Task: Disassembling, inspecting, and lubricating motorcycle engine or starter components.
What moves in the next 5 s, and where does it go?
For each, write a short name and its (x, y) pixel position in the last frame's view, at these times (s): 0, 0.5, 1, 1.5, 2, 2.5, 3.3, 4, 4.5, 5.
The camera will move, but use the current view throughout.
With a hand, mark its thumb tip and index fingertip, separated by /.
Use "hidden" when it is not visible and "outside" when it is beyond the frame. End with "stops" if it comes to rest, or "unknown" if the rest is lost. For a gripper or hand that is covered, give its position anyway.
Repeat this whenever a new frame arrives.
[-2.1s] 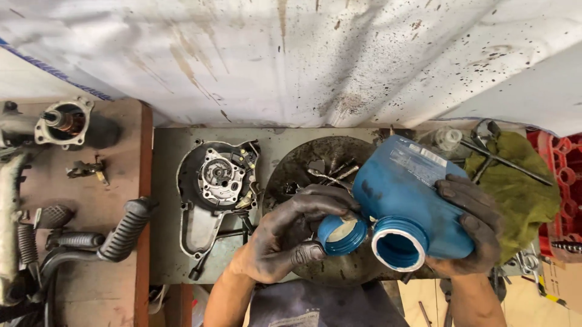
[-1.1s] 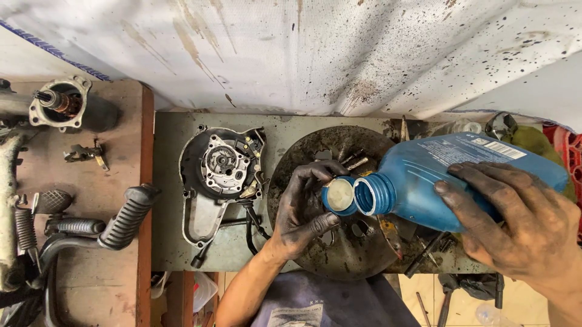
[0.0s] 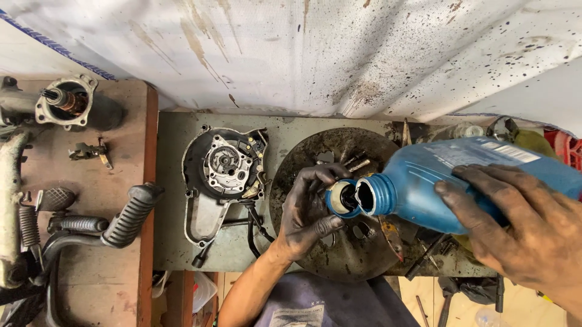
blue oil bottle: (464, 184) (431, 197) (457, 184) (459, 182) (458, 184) (433, 198) (264, 87) (235, 99) (257, 99) (257, 99)
blue bottle cap: (344, 198) (343, 198) (340, 198) (339, 197) (340, 199) (341, 195) (326, 262) (305, 225) (296, 180) (360, 213)
left hand: (342, 223)/(331, 179) (337, 222)/(328, 179) (335, 222)/(325, 179) (337, 222)/(326, 178) (338, 221)/(328, 181) (331, 218)/(323, 177) (316, 286)/(310, 237) (304, 247)/(291, 205) (307, 205)/(277, 165) (353, 235)/(336, 187)
right hand: (472, 227)/(432, 181) (457, 220)/(465, 183) (465, 227)/(440, 183) (472, 231)/(432, 184) (466, 233)/(428, 190) (466, 224)/(455, 184) (276, 121)/(308, 67) (244, 117)/(259, 78) (321, 141)/(319, 121) (378, 224)/(364, 188)

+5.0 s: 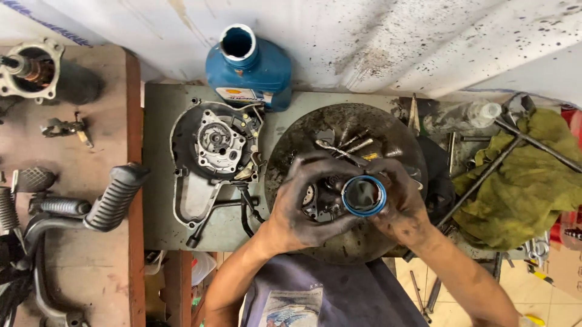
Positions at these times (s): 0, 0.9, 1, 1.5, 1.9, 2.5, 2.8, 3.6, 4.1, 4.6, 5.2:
blue bottle cap: (364, 195) (405, 199) (411, 200) (434, 193) (405, 180) (423, 195) (426, 179) (419, 174) (407, 183) (408, 174) (409, 168)
starter housing with toothed gear: (314, 197) (316, 189) (326, 187) (379, 184) (380, 188) (378, 180) (379, 184) (367, 183) (367, 182) (370, 181) (372, 181)
left hand: (355, 219)/(340, 167) (304, 218)/(308, 156) (322, 222)/(315, 151) (378, 235)/(374, 144) (379, 237)/(374, 143) (378, 224)/(372, 137) (376, 231)/(371, 139) (371, 228)/(356, 142) (372, 228)/(359, 139) (372, 231)/(360, 134) (373, 228)/(362, 135)
right hand: (382, 207)/(369, 169) (405, 221)/(418, 184) (411, 220)/(423, 182) (434, 218)/(463, 171) (416, 202)/(417, 156) (430, 215)/(429, 179) (432, 199)/(428, 168) (426, 199)/(427, 158) (410, 187)/(402, 172) (403, 181)/(396, 165) (401, 185)/(393, 161)

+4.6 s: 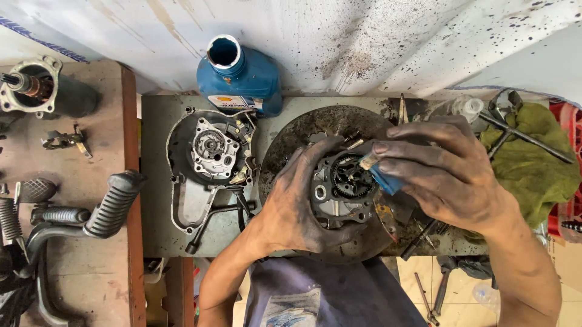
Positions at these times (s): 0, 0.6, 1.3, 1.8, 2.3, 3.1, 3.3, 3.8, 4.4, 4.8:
blue bottle cap: (383, 174) (384, 169) (382, 165) (400, 168) (364, 151) (241, 63) (194, 63) (203, 57) (200, 54) (205, 53)
starter housing with toothed gear: (346, 183) (348, 184) (345, 184) (322, 182) (287, 172) (265, 217) (269, 201) (257, 176) (250, 167) (257, 173)
left hand: (354, 232)/(334, 139) (355, 230)/(336, 140) (349, 226)/(330, 144) (341, 213)/(316, 164) (303, 213)/(263, 143) (284, 252)/(241, 189) (287, 236)/(247, 176) (288, 209)/(234, 152) (279, 203)/(217, 132) (284, 208)/(226, 140)
right hand: (380, 182)/(371, 167) (377, 185)/(368, 163) (391, 187)/(383, 156) (401, 189)/(415, 149) (361, 173)/(369, 141) (255, 89)/(251, 40) (226, 75)/(189, 36) (237, 68)/(190, 49) (246, 67)/(182, 51) (209, 90)/(205, 32)

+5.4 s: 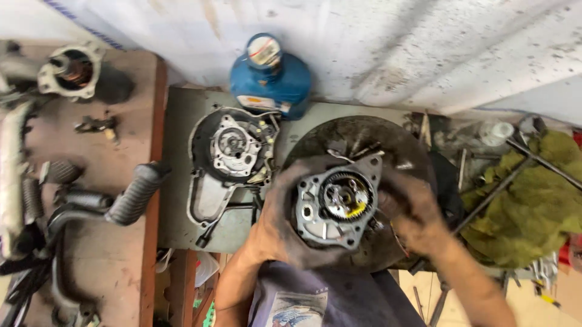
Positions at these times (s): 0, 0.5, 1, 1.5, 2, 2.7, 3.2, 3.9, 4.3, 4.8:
starter housing with toothed gear: (339, 203) (371, 239) (368, 240) (361, 238) (362, 251) (358, 244) (355, 237) (367, 239) (360, 235) (358, 241)
left hand: (342, 247)/(310, 167) (372, 281)/(370, 204) (368, 282)/(369, 202) (362, 284)/(367, 205) (352, 297)/(363, 223) (352, 293)/(356, 218) (357, 282)/(351, 202) (361, 285)/(369, 211) (359, 282)/(355, 207) (354, 291)/(356, 217)
right hand: (383, 202)/(381, 179) (374, 229)/(363, 216) (385, 221)/(364, 212) (385, 232)/(368, 210) (400, 243)/(370, 202) (400, 224)/(360, 210) (383, 231)/(372, 220) (398, 214)/(367, 209) (378, 223)/(378, 190) (386, 237)/(371, 207)

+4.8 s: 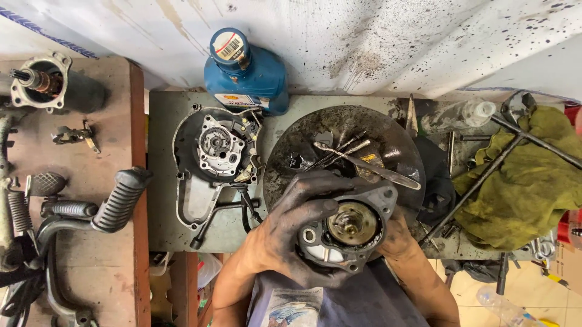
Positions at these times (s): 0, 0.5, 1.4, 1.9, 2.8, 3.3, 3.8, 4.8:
starter housing with toothed gear: (346, 230) (347, 229) (357, 218) (368, 204) (366, 192) (357, 187) (379, 206) (378, 190)
small silver starter cover plate: (219, 146) (219, 146) (219, 146) (219, 146) (215, 141) (210, 133) (284, 162) (302, 192)
left hand: (341, 279)/(336, 203) (346, 277)/(330, 200) (345, 266)/(324, 186) (340, 254)/(323, 170) (231, 156)/(178, 128) (237, 151)/(173, 114) (292, 189)/(241, 143) (331, 227)/(257, 156)
right hand: (376, 225)/(361, 196) (363, 227)/(360, 188) (377, 237)/(384, 210) (385, 246)/(382, 236) (359, 250)/(361, 232) (349, 202)/(363, 179) (339, 196)/(359, 170) (346, 214)/(379, 178)

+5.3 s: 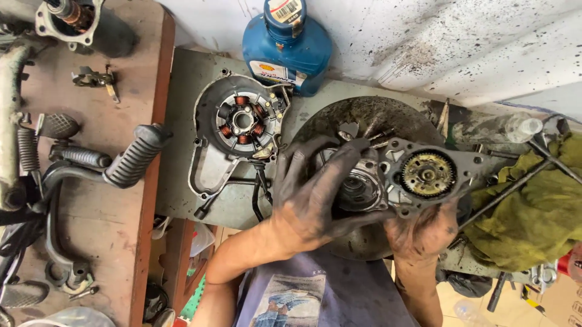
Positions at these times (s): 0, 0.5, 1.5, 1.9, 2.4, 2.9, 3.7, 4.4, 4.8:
starter housing with toothed gear: (426, 177) (435, 188) (333, 134) (249, 124) (238, 122) (243, 118) stops
small silver starter cover plate: (353, 182) (335, 157) (290, 224) (294, 243) (266, 178) (277, 175) (375, 205) (491, 266) (467, 247)
left hand: (382, 213)/(358, 146) (335, 206)/(328, 117) (256, 197)/(304, 184) (271, 228)/(317, 209) (222, 171)/(250, 144) (237, 161)/(272, 138) (342, 196)/(358, 175) (446, 258)/(459, 229) (425, 243)/(431, 211)
right hand: (385, 209)/(439, 172) (485, 196)/(449, 165) (358, 114)/(342, 94) (251, 102)/(251, 86) (235, 101)/(239, 92) (277, 114)/(274, 101) (517, 247)/(523, 247) (510, 266)/(523, 256) (488, 254)/(498, 251)

